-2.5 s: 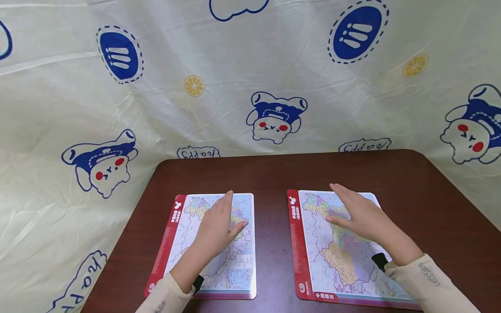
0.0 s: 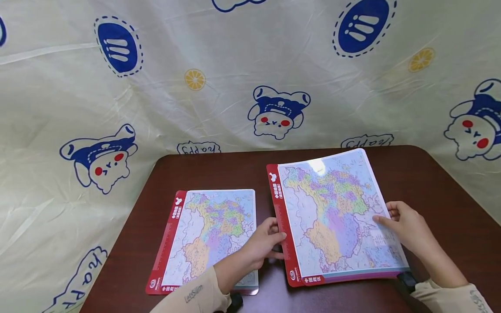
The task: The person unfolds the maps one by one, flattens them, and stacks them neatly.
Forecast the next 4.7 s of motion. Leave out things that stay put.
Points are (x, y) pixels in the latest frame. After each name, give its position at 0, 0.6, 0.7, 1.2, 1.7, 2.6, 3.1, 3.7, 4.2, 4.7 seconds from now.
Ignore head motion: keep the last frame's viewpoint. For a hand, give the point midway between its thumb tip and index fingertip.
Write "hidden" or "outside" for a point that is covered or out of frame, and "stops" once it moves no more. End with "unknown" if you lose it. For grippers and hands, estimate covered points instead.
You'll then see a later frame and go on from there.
folding laminated China map with red edge: (334, 217) (320, 211) (319, 211) (313, 205) (313, 195) (319, 176) (313, 182) (310, 190) stops
left hand: (295, 227) (273, 219) (269, 219) (259, 214) (241, 205) (203, 191) (196, 185) (199, 186) (202, 192) (231, 214)
right hand: (385, 214) (371, 206) (371, 205) (370, 199) (390, 189) (443, 179) (445, 172) (432, 169) (431, 172) (372, 189)

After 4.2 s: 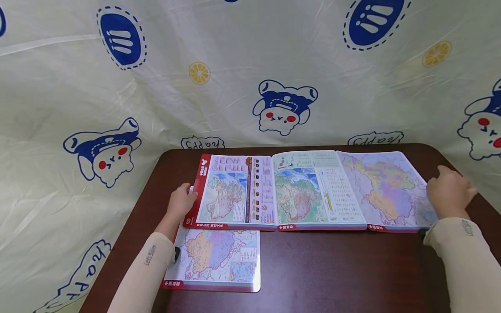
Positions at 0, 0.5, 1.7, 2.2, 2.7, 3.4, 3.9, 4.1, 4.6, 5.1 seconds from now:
folding laminated China map with red edge: (315, 190) (315, 189) (312, 179) stops
folding laminated China map with red edge: (211, 243) (211, 243) (211, 243) (211, 243) (211, 243) (213, 239) (215, 246) (216, 262) (230, 272) (250, 263)
left hand: (205, 188) (234, 211) (238, 208) (238, 204) (215, 197) (186, 204) (187, 211) (189, 223) (201, 233) (218, 220)
right hand: (443, 172) (380, 188) (362, 203) (360, 200) stops

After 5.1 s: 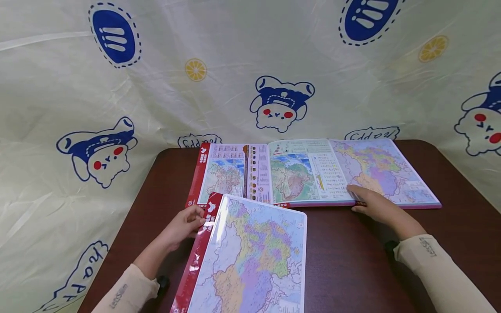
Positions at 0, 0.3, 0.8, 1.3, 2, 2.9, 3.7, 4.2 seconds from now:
folding laminated China map with red edge: (247, 259) (253, 248) (262, 224) (265, 213) (272, 193) (275, 186) (312, 176) (319, 168)
left hand: (216, 218) (220, 208) (218, 194) (220, 189) (234, 213) (229, 209) (207, 199) (198, 193)
right hand: (356, 196) (348, 196) (326, 226) (327, 235) (328, 220) (334, 210) (390, 188) unknown

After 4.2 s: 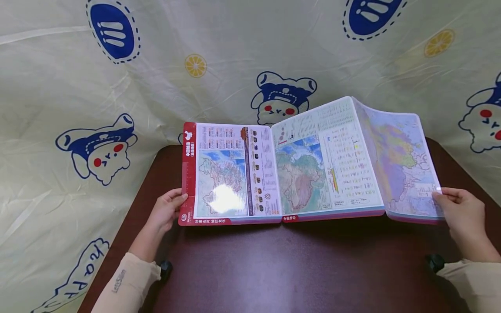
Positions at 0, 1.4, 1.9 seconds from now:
folding laminated China map with red edge: (321, 165) (314, 186) hidden
left hand: (199, 191) (216, 198) unknown

